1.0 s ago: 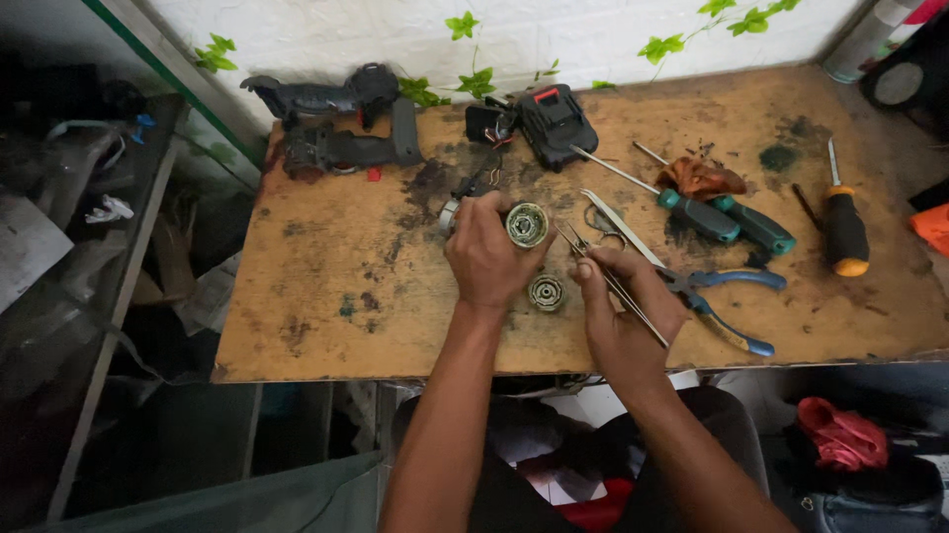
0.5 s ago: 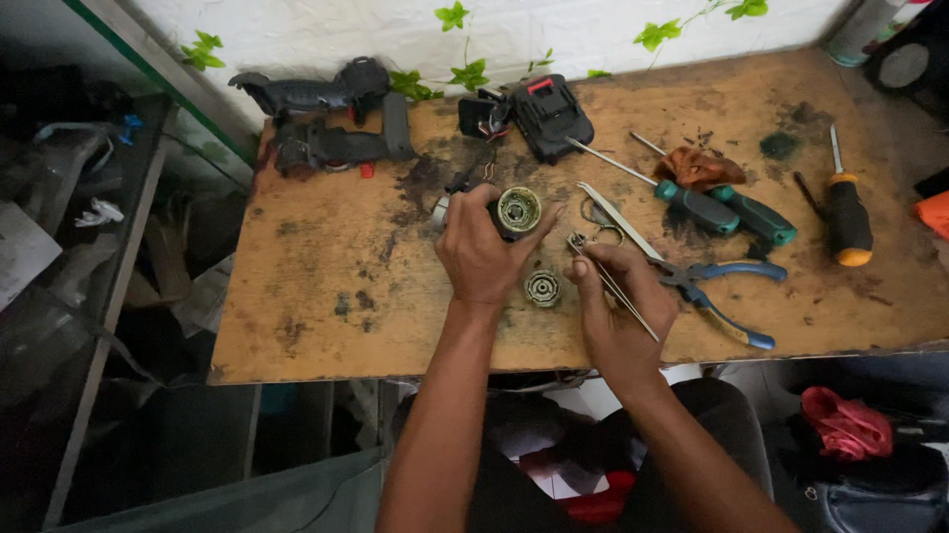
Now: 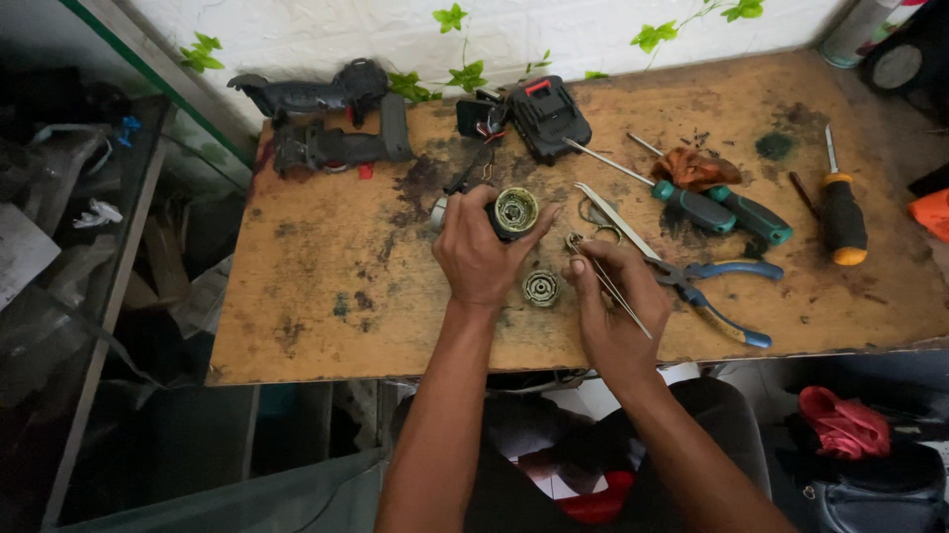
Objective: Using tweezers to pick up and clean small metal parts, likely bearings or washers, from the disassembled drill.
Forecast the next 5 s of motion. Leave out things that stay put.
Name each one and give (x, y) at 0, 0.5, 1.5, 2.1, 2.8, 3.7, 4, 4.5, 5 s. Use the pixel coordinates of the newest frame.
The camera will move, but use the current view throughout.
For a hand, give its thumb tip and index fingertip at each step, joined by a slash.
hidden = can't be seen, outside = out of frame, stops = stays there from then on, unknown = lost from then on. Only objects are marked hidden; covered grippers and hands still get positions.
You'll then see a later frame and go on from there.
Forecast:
round drill gearbox housing: (515, 212) (516, 217) (533, 229) (537, 235) (525, 229) (583, 260) (590, 265) (583, 267) (586, 273)
metal tweezers: (611, 289) (611, 288) (615, 266) (598, 233) (609, 235) (604, 261) (608, 268) stops
left hand: (558, 217)/(493, 198) (559, 219)/(496, 197) (539, 218)/(516, 203) (550, 223)/(527, 208) (548, 216)/(512, 197) (606, 276)/(603, 206) (613, 284)/(605, 221) (614, 282)/(592, 217) (614, 299)/(599, 228)
right hand: (583, 257)/(586, 246) (585, 258)/(586, 244) (582, 235)/(582, 211) (540, 234)/(551, 214) (549, 212)/(554, 196) (561, 256)/(575, 214) (562, 262)/(573, 216) (565, 263)/(572, 220) (564, 289)/(577, 231)

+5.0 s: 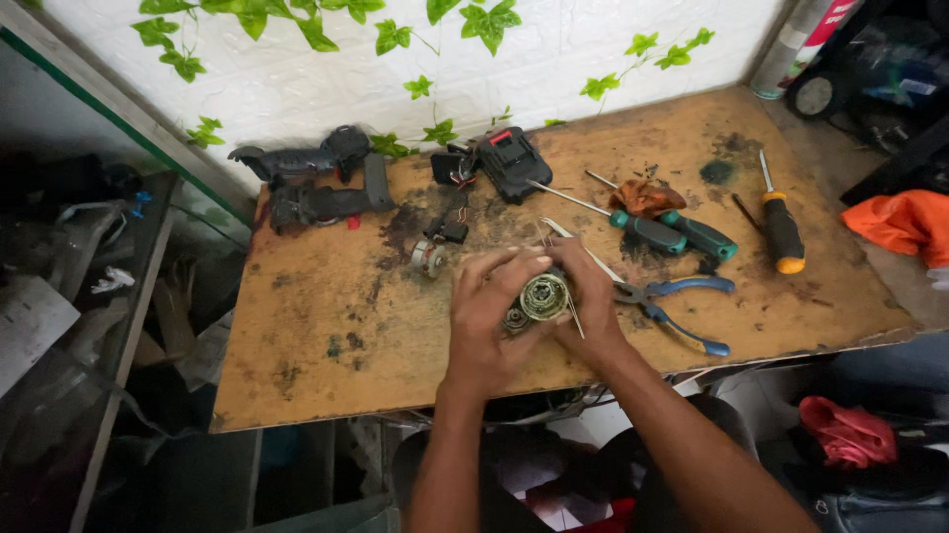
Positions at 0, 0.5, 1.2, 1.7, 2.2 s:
left hand: (569, 317)/(544, 256) (568, 313)/(552, 257) (569, 308)/(544, 250) (573, 313)/(548, 258) (588, 312)/(553, 259)
right hand: (524, 312)/(537, 260) (555, 322)/(537, 260) (555, 320)/(535, 252) (550, 335)/(534, 256) (565, 307)/(539, 261)

